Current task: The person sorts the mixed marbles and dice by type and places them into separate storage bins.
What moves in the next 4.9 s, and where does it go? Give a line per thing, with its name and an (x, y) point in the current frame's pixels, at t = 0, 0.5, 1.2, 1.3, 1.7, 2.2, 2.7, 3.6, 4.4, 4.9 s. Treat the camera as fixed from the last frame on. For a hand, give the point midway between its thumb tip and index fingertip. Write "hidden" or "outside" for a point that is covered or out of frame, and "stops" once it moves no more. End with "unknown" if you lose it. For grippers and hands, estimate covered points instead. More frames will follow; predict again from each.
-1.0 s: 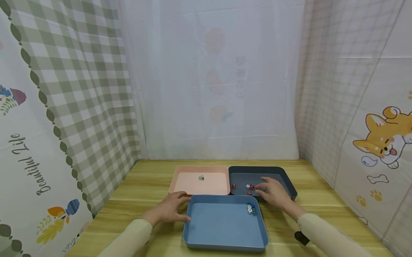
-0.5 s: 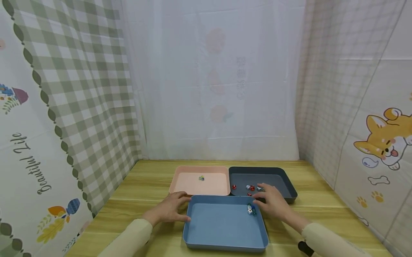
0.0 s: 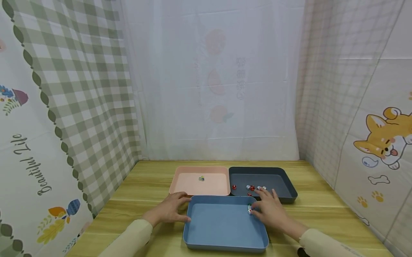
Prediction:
white die: (250, 211) (248, 212) (246, 212) (246, 213) (246, 211) (245, 206) (251, 195) (273, 184) (270, 189) (270, 189)
right hand: (257, 214) (254, 215) (252, 216) (251, 217) (251, 216) (251, 210) (257, 198) (279, 186) stops

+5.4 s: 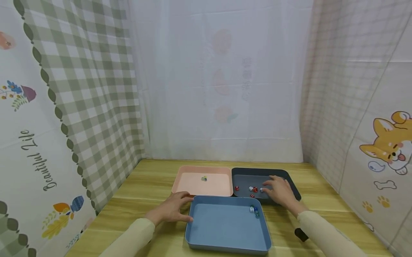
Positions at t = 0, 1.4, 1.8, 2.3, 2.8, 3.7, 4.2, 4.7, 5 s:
white die: (252, 209) (252, 209) (252, 209) (251, 211) (249, 211) (251, 198) (259, 194) (273, 186) (278, 183)
right hand: (268, 190) (257, 212) (258, 214) (257, 215) (255, 215) (257, 202) (265, 197) (279, 189) (284, 186)

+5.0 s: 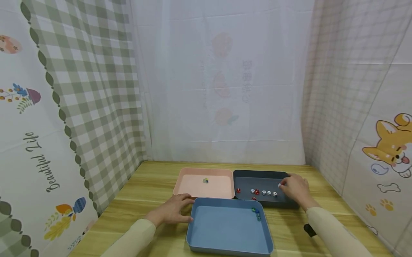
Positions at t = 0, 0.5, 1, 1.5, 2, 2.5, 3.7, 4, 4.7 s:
left hand: (197, 213) (197, 212) (197, 212) (197, 212) (198, 211) (199, 209) (228, 201) (239, 202) (252, 205)
right hand: (286, 188) (290, 188) (290, 186) (287, 187) (280, 190) (273, 196) (267, 211) stops

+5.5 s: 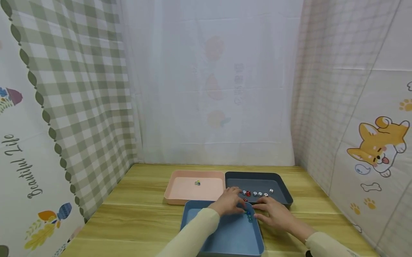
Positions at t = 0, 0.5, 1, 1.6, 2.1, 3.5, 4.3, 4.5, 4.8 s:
yellow-green glass marble: (245, 211) (246, 212) (243, 208) (223, 182) (198, 174) (196, 181) stops
left hand: (249, 213) (250, 216) (248, 211) (228, 185) (202, 175) (203, 171) (230, 183) (238, 190) (247, 203)

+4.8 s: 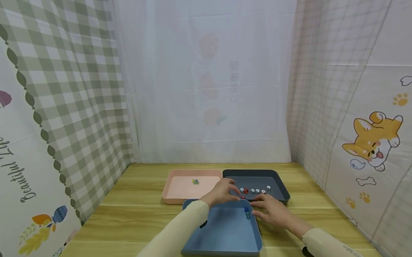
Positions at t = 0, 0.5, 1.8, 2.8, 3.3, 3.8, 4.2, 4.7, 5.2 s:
blue glass marble: (247, 210) (247, 210) (242, 205) (209, 177) (193, 179) (195, 182) stops
left hand: (244, 200) (250, 209) (247, 208) (213, 179) (197, 181) (197, 178) (202, 173) (216, 177) (235, 190)

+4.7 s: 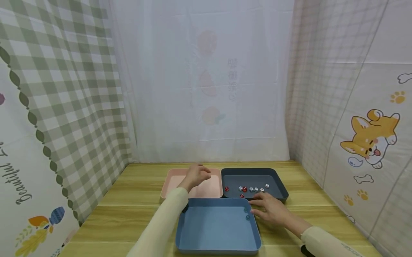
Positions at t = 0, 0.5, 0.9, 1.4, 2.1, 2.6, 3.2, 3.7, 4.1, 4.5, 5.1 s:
green glass marble: (245, 209) (245, 209) (245, 209) (245, 209) (244, 208) (244, 208) (235, 194) (209, 178) (198, 175) (193, 178) (200, 179)
left hand: (215, 176) (234, 188) (243, 202) (247, 209) (248, 211) (248, 211) (239, 196) (214, 180) (203, 176) (198, 178) (199, 174)

